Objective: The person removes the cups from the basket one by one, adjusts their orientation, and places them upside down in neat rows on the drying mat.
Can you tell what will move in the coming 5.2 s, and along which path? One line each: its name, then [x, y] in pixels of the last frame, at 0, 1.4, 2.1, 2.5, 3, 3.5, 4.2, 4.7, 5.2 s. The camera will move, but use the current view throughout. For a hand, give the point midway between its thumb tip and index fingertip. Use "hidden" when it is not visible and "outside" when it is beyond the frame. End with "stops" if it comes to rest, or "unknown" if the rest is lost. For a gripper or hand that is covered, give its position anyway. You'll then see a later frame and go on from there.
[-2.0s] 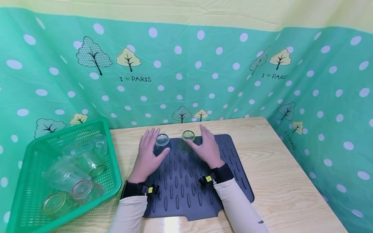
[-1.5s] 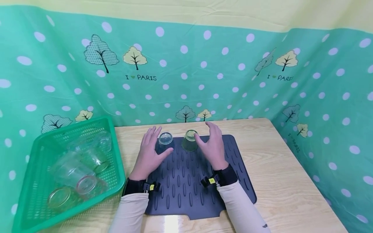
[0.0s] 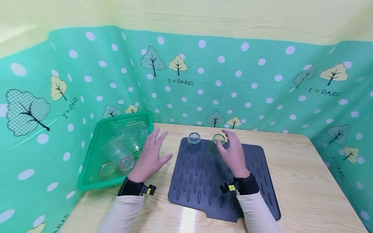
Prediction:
green-tinted glass: [134, 150] [134, 150] [134, 150] [134, 150] [134, 150] [137, 143] stops

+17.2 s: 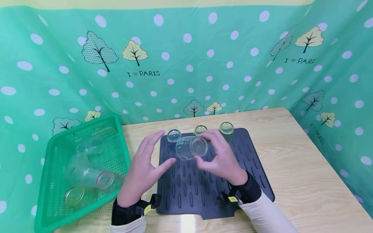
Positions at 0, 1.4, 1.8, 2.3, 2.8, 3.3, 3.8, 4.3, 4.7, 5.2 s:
clear glass: [191, 148] [176, 157] [173, 161] [174, 160] [176, 159] [176, 158] [177, 161] [177, 162] [177, 162] [178, 159]
left hand: [167, 147] [152, 138] [150, 138] [155, 140] [158, 140] [161, 141] [163, 146] [102, 145] [74, 145] [81, 145]
right hand: [195, 147] [178, 157] [175, 160] [174, 157] [175, 156] stops

